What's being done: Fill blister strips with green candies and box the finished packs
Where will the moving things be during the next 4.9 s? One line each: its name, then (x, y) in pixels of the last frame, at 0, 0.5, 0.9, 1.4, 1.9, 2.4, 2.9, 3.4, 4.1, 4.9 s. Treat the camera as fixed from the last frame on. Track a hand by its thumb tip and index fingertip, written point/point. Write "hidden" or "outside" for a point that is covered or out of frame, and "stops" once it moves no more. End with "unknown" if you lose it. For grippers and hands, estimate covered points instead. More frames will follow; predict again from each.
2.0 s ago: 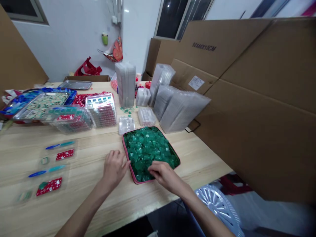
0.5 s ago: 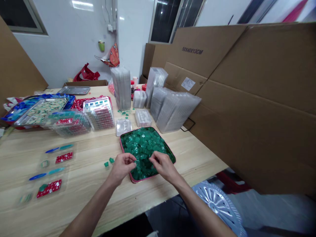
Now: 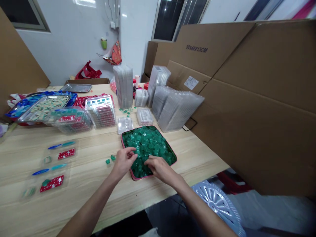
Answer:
green wrapped square candy: hidden hidden (140, 151) (135, 146) (131, 145) (129, 145) (133, 149) (125, 147) (132, 149) hidden
green wrapped square candy: hidden hidden hidden hidden (139, 156) (151, 146) (148, 149) (144, 152) hidden hidden
left hand: (137, 155)/(137, 151) (143, 165)/(145, 158) (142, 154)/(140, 153) (134, 146)/(132, 145) (130, 144)/(128, 141) (128, 147)/(126, 143) (135, 148)/(132, 147) (126, 146)/(127, 143) (133, 149)/(130, 146) (125, 148)/(128, 145)
right hand: (151, 165)/(145, 168) (148, 159)/(147, 161) (144, 149)/(142, 154) (141, 146)/(142, 147) (140, 151)/(141, 150) (152, 141)/(152, 138) (133, 150)/(136, 155) (144, 145)/(146, 149) (134, 150)/(135, 154) (134, 155)/(132, 157)

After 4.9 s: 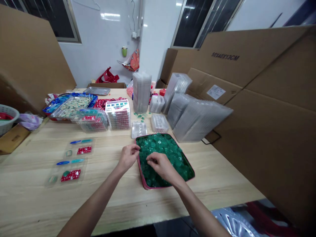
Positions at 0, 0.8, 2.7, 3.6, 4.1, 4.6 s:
left hand: (140, 153)/(143, 150) (141, 164)/(144, 161) (133, 164)/(134, 166) (142, 158)/(144, 151) (141, 159)/(143, 152) (144, 155)/(147, 158)
right hand: (148, 162)/(147, 164) (151, 157)/(152, 160) (138, 111)/(139, 112) (163, 160)/(156, 158) (152, 156)/(151, 160) (155, 143)/(156, 147)

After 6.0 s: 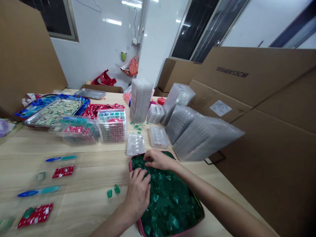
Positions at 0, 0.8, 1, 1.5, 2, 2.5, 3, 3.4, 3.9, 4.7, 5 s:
green wrapped square candy: hidden hidden hidden hidden hidden (146, 188) (142, 198) (142, 206) (138, 214) (134, 189) hidden
left hand: (148, 184)/(153, 178) (154, 199)/(160, 201) (156, 199)/(162, 202) (142, 185)/(145, 174) (143, 187)/(146, 181) (146, 194)/(145, 185) (146, 203)/(143, 197) (147, 213)/(143, 204) (140, 215)/(137, 217) (135, 192)/(135, 191) (135, 170)/(138, 161)
right hand: (148, 166)/(144, 163) (164, 186)/(160, 194) (181, 176)/(178, 180) (166, 180)/(163, 185) (155, 177)/(152, 179) (150, 188)/(152, 190) (151, 195)/(153, 201) (146, 211)/(148, 209) (157, 189)/(154, 197) (156, 168)/(152, 172) (150, 165)/(146, 167)

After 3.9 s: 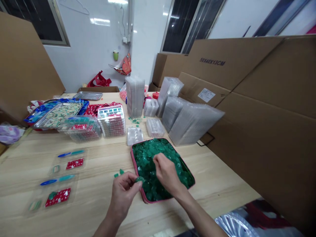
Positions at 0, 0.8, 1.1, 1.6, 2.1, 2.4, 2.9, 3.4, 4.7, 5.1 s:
green wrapped square candy: (140, 180) (136, 166) hidden hidden hidden hidden hidden hidden hidden hidden
left hand: (142, 180)/(140, 183) (137, 168)/(138, 168) (136, 154)/(138, 147) (143, 150)/(145, 149) (141, 160)/(146, 155) (150, 160)/(152, 158) (148, 157)/(151, 152) (153, 180)/(162, 172) (164, 178)/(163, 163) (151, 171)/(151, 163)
right hand: (154, 162)/(152, 169) (153, 149)/(150, 152) (148, 149)/(146, 151) (152, 144)/(150, 147) (154, 159)/(151, 163) (156, 157)/(155, 162) (186, 159)/(183, 159) (202, 177)/(198, 179) (173, 167)/(175, 167) (158, 166)/(159, 161)

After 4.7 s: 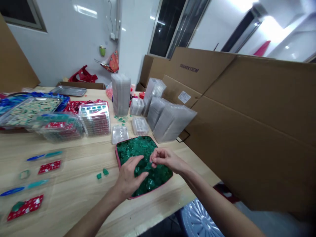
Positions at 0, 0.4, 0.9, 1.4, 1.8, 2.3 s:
green wrapped square candy: hidden (134, 162) (126, 159) (126, 163) (119, 159) (119, 161)
left hand: (145, 172)/(144, 158) (133, 167)/(133, 159) (127, 162)/(125, 153) (127, 164)/(124, 160) (120, 160)/(118, 157) (120, 162)/(118, 160)
right hand: (152, 160)/(154, 161) (139, 161)/(140, 156) (129, 161)/(131, 156) (125, 159)/(128, 162) (126, 155)/(125, 153) (121, 159)/(117, 164)

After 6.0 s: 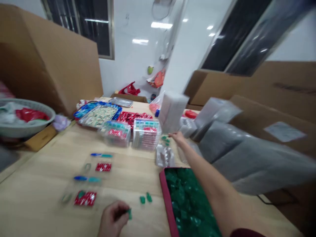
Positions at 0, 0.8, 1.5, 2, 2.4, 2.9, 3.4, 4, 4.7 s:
green wrapped square candy: (81, 194) (81, 194) (81, 194) (80, 195) (90, 199) (126, 223) (135, 236) (128, 234) (127, 235)
right hand: (168, 133)/(169, 136) (141, 212)/(138, 207) outside/(135, 225) outside/(137, 224) outside/(125, 225) outside/(124, 233) outside (165, 168)/(160, 169) (167, 176)/(165, 174)

